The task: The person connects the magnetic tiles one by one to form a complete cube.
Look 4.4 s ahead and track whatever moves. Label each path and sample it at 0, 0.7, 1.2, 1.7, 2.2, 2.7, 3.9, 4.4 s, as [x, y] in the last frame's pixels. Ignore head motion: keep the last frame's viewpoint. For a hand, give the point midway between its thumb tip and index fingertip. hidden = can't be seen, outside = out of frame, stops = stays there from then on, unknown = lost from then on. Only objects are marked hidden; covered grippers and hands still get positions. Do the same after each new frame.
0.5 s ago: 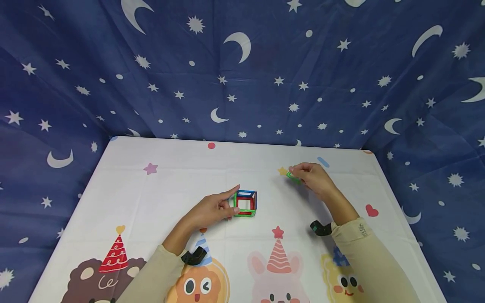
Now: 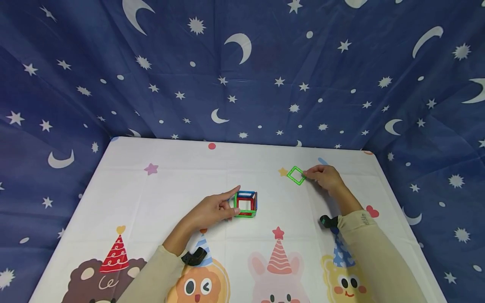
green square magnetic tile: [296, 175] [294, 178] [286, 182] [265, 194] [250, 199] [246, 201] stops
right hand: [305, 173] [302, 182] [293, 188] [275, 201] [260, 205] [256, 207] [249, 203] [251, 203]

